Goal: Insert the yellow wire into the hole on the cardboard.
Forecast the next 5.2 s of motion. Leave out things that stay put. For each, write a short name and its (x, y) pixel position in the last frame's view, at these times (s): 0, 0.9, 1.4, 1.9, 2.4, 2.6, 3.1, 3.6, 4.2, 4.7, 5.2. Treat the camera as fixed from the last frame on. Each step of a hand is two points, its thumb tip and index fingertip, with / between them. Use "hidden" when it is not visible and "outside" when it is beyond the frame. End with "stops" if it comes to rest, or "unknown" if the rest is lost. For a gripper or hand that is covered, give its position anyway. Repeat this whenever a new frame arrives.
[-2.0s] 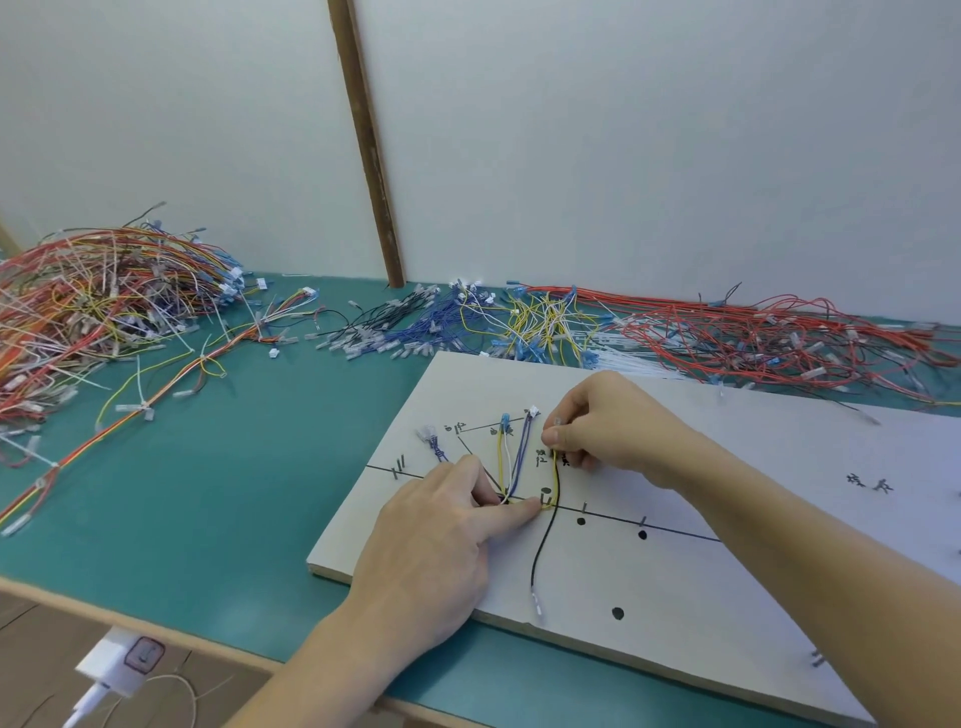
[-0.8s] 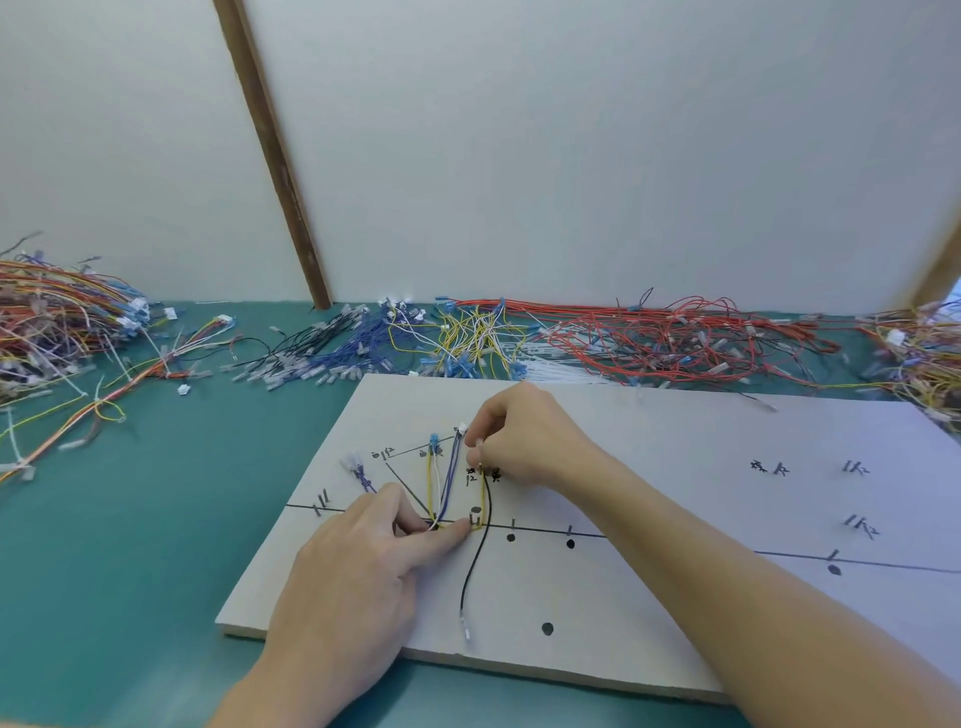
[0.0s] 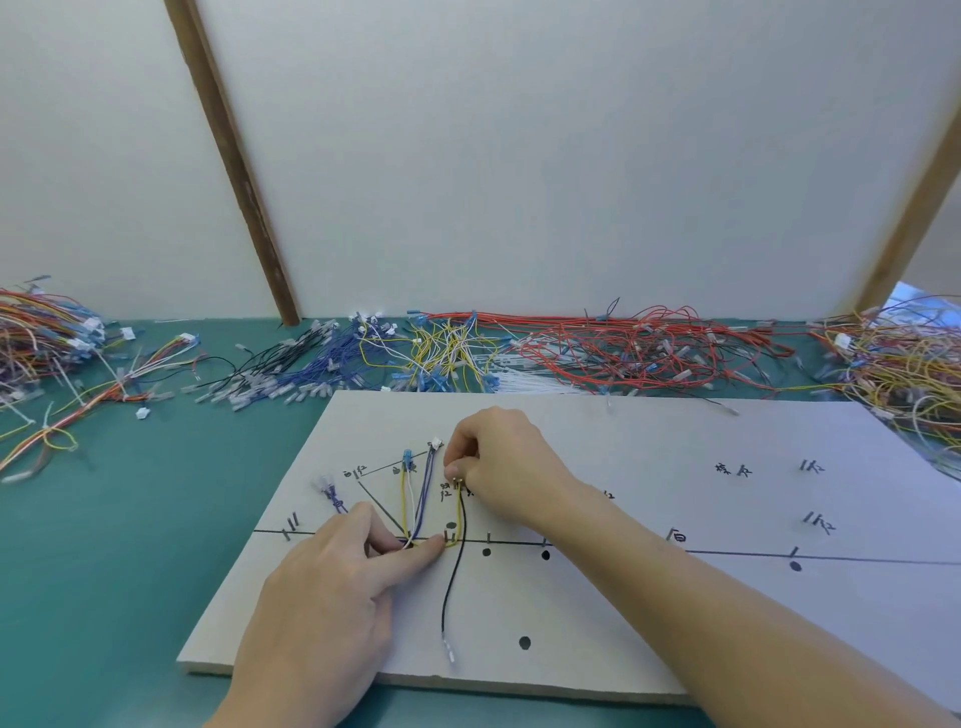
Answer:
yellow and black wire: (463, 525) (446, 536) (439, 555) (444, 548) (420, 605) stops
blue and white wire bunch: (336, 503) (336, 503) (336, 503) (336, 503) (336, 503) (336, 503) (396, 539) (364, 525) stops
left hand: (386, 566)/(447, 542) (389, 568)/(444, 539) (390, 572)/(439, 536) (388, 565)/(440, 538) (390, 556)/(412, 542) (376, 549)/(408, 538) (366, 539)/(392, 538) (320, 498)/(340, 494) (306, 475)/(322, 476) (316, 475)/(330, 479) (323, 481)/(322, 472)
right hand: (453, 468)/(447, 466) (446, 471)/(438, 467) (435, 522)/(424, 528) (464, 522)/(441, 519) (500, 446)/(455, 441) (499, 440)/(461, 437) (416, 527)/(391, 533) (409, 536)/(374, 534) (408, 538)/(376, 541) (406, 541)/(377, 543) (402, 540)/(385, 549)

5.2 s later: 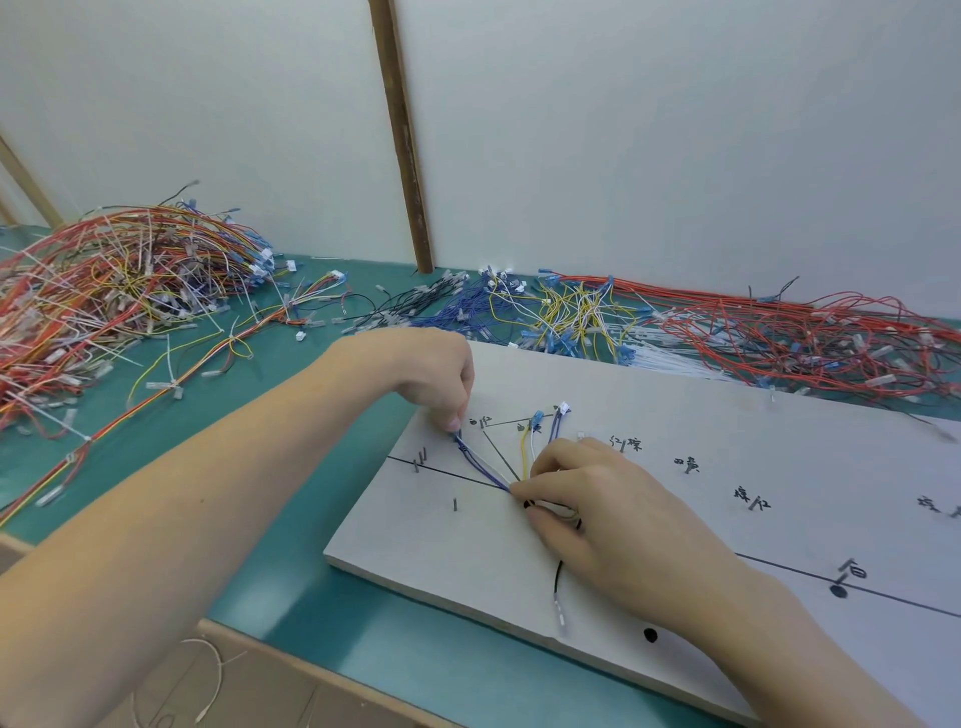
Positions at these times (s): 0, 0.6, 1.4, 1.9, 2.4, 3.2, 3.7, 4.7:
left hand: (450, 424)/(451, 415) (452, 420)/(465, 425) (453, 418)/(458, 424) (441, 422)/(456, 429) (448, 426)/(456, 425) (449, 433)/(462, 427) (454, 424)/(470, 418) (454, 430)/(456, 416)
right hand: (530, 496)/(509, 501) (531, 490)/(501, 481) (528, 497)/(502, 496) (530, 497)/(501, 494) (529, 498)/(502, 496) (527, 499)/(499, 491) (524, 497)/(499, 484) (572, 427)/(544, 421)

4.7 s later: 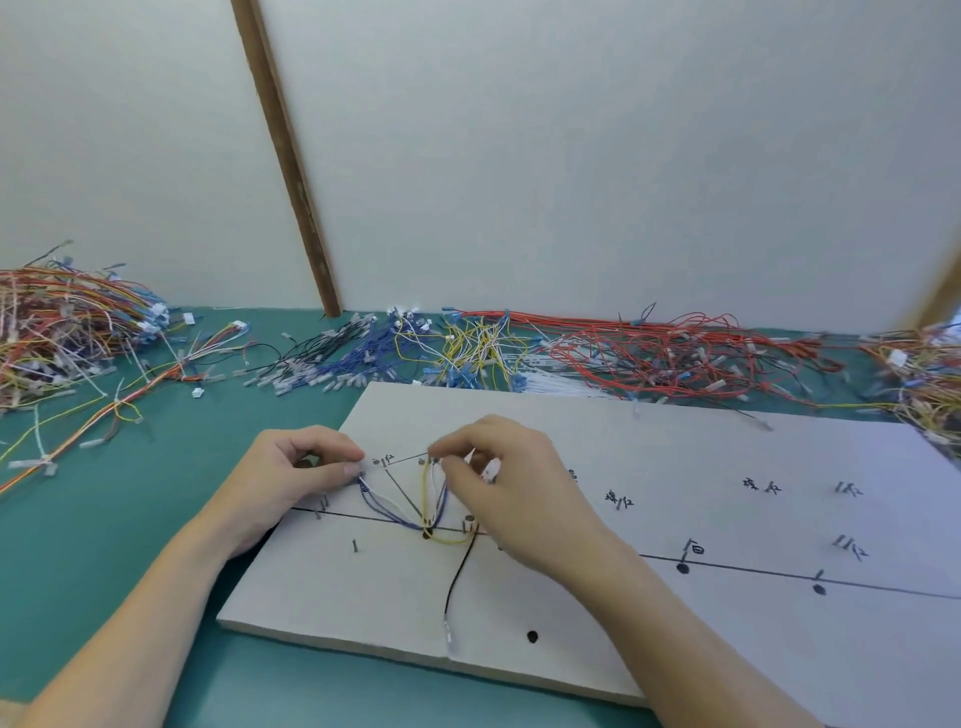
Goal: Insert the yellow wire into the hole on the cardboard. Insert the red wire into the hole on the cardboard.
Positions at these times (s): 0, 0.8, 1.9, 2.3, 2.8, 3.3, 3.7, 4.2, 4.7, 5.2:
blue and white wire bunch: (387, 513) (368, 493) (364, 490) (367, 495) (381, 509) stops
long red wire with blue terminal: hidden (599, 317) (602, 313) (583, 295) (613, 254) (501, 120) (350, 374) (366, 285) hidden hidden
left hand: (355, 474)/(357, 460) (328, 469)/(342, 461) (333, 473)/(342, 460) (327, 471)/(346, 457) (332, 468)/(348, 457) (334, 455)/(349, 434) (345, 390)/(341, 362) (59, 325)/(95, 319) unknown
right hand: (455, 458)/(430, 456) (497, 306)/(492, 307) (504, 236)/(498, 240) (533, 207)/(528, 213) (597, 113)/(582, 115) outside (359, 367)/(353, 377) (581, 263)/(555, 276) unknown

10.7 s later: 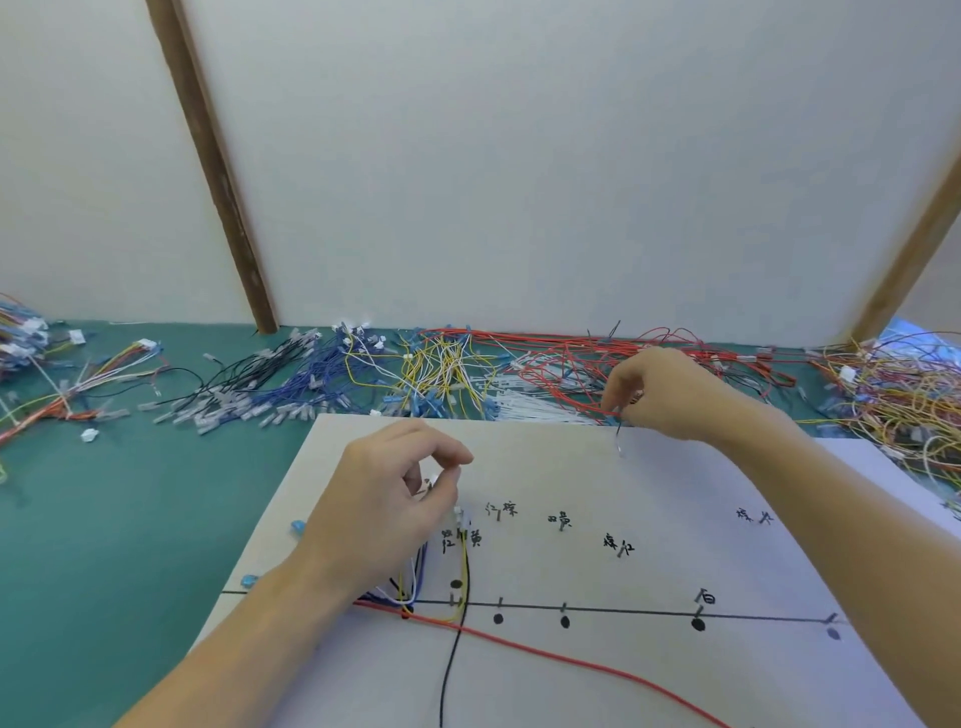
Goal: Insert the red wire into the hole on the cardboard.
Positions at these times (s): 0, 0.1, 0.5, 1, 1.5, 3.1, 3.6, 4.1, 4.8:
red and black branched wire: hidden hidden (620, 419) (630, 309) (557, 270) (482, 227) hidden hidden outside
left hand: (449, 475)/(469, 466) (450, 476)/(471, 469) (452, 483)/(473, 475) (453, 484)/(475, 478) (497, 423)/(458, 337) unknown
right hand: (640, 409)/(608, 410) (649, 385)/(616, 385) (631, 414)/(601, 402) (677, 242)/(669, 248) (766, 11)/(733, 29) (864, 196)/(836, 225) unknown

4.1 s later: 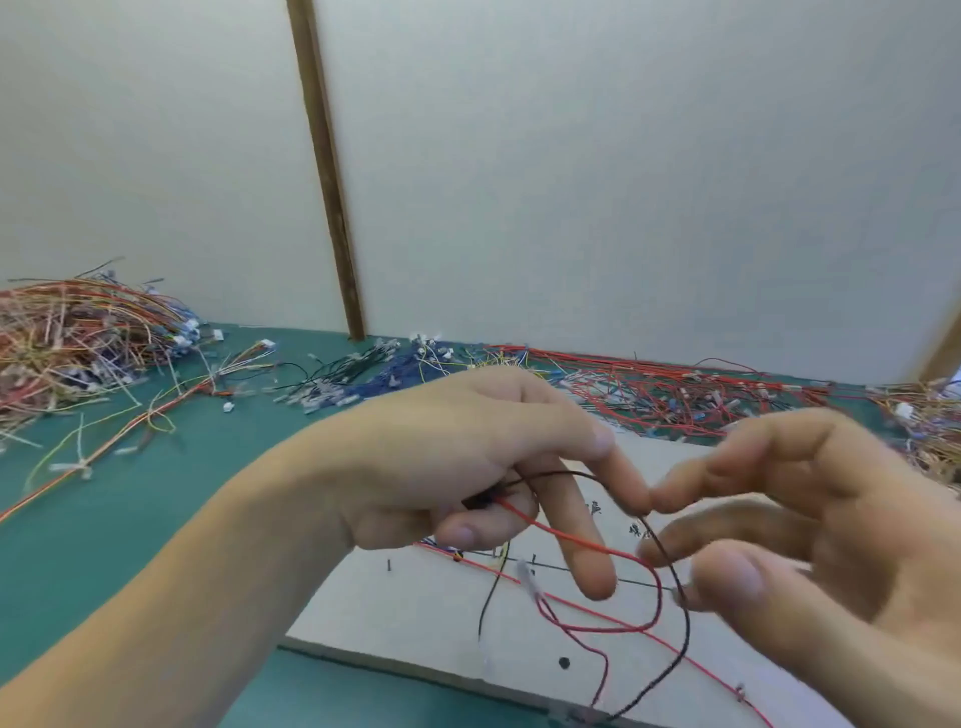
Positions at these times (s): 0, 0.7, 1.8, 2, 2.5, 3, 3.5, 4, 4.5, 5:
red and black branched wire: hidden (591, 634) (428, 549) (457, 527) (504, 594) (510, 581) (492, 634) (479, 653) (545, 642) (586, 576)

